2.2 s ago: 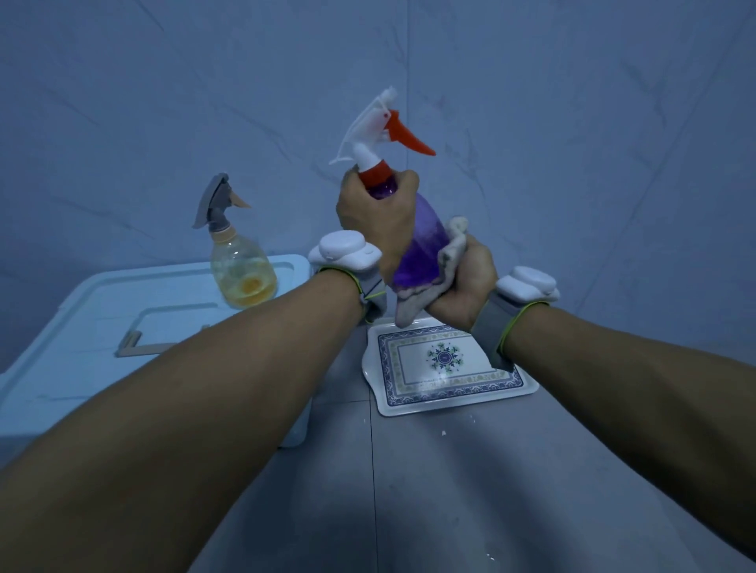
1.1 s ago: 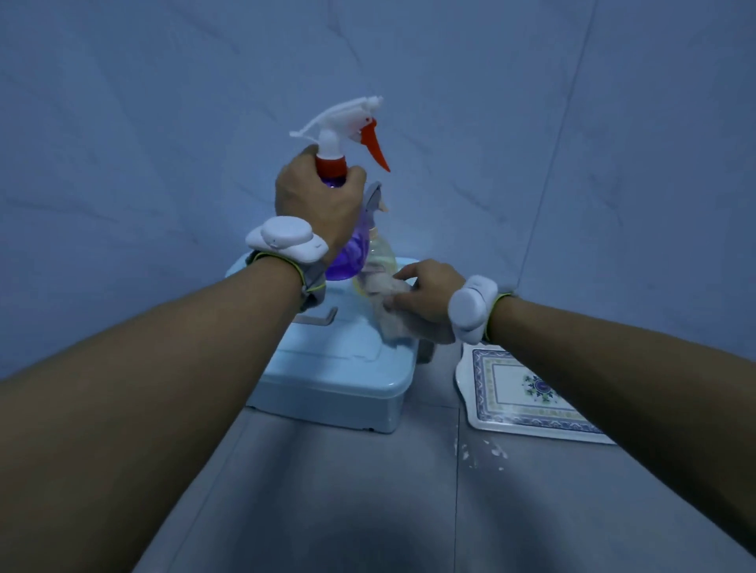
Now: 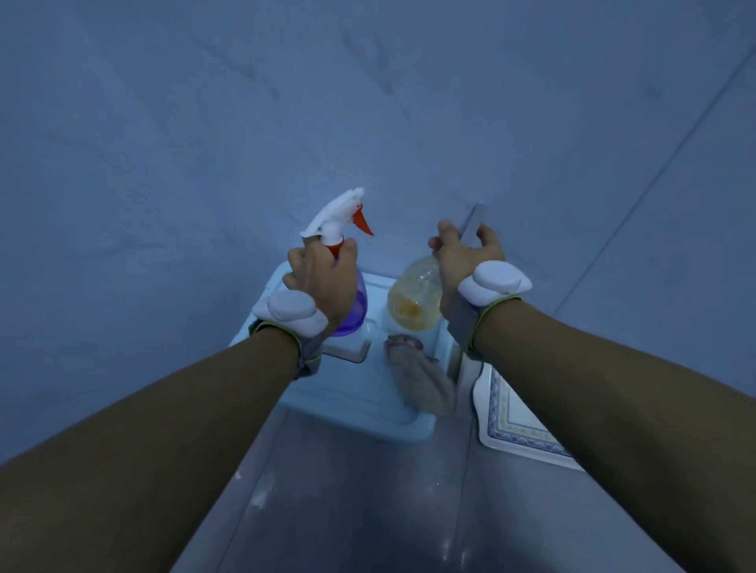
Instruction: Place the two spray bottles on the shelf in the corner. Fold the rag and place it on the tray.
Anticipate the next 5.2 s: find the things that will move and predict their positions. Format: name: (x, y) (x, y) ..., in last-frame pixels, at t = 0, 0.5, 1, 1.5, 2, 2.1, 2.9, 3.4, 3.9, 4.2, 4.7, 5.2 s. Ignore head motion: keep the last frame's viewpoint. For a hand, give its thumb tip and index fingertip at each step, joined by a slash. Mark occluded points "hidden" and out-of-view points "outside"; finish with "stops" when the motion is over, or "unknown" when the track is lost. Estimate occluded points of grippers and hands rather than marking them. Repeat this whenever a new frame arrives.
purple spray bottle: (347, 289) outside hidden hidden hidden hidden hidden hidden hidden hidden hidden hidden

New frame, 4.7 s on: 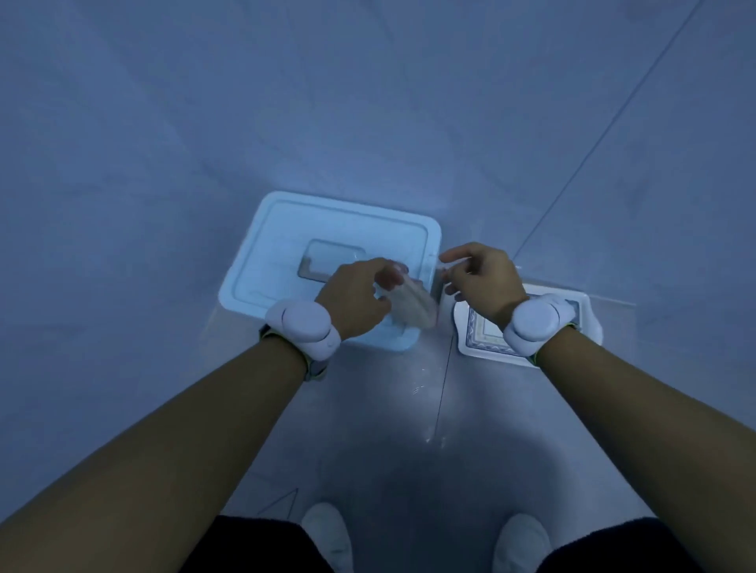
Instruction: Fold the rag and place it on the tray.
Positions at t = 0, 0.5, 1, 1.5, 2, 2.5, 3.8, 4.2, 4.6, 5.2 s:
grey rag with pink edge: (410, 299) (414, 291) (402, 285) (401, 301) (408, 304) (407, 302) (390, 312) (385, 294) (386, 295) (463, 300)
left hand: (381, 299)/(398, 282) (409, 301)/(412, 293) (377, 247)/(386, 263) (394, 244)/(392, 262) (404, 261)/(408, 250) (378, 277)/(409, 249) (370, 325)/(373, 318) (363, 274)/(358, 277) (378, 278)/(371, 271) (448, 313)/(440, 308)
right hand: (459, 274)/(439, 266) (427, 292)/(422, 285) (417, 273)/(423, 271) (415, 256)/(429, 249) (419, 264)/(420, 247) (420, 251)/(428, 247) (411, 313)/(415, 310) (399, 263)/(403, 262) (401, 278)/(392, 254) (477, 282)/(496, 297)

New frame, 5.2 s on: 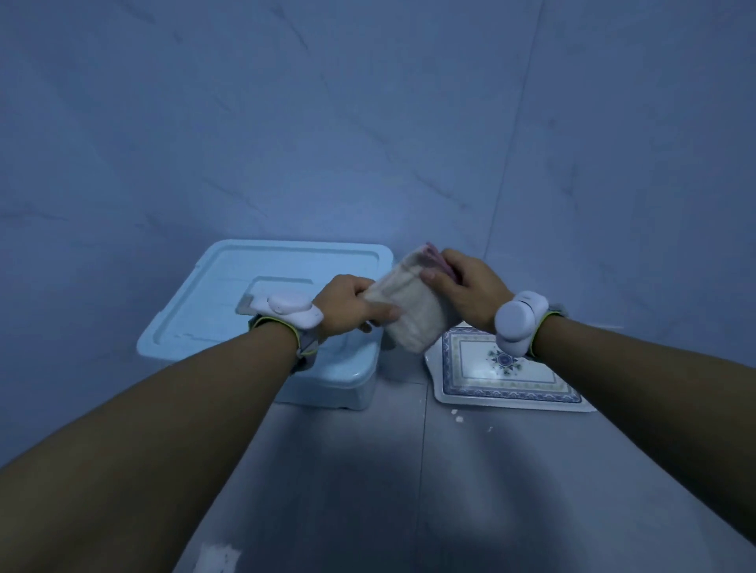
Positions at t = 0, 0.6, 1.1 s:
grey rag with pink edge: (413, 300) (472, 348) (477, 352)
left hand: (396, 315)/(388, 312) (461, 347)/(438, 325) (461, 355)/(451, 338)
right hand: (423, 271)/(445, 282) (489, 340)/(493, 343) (500, 352)/(502, 350)

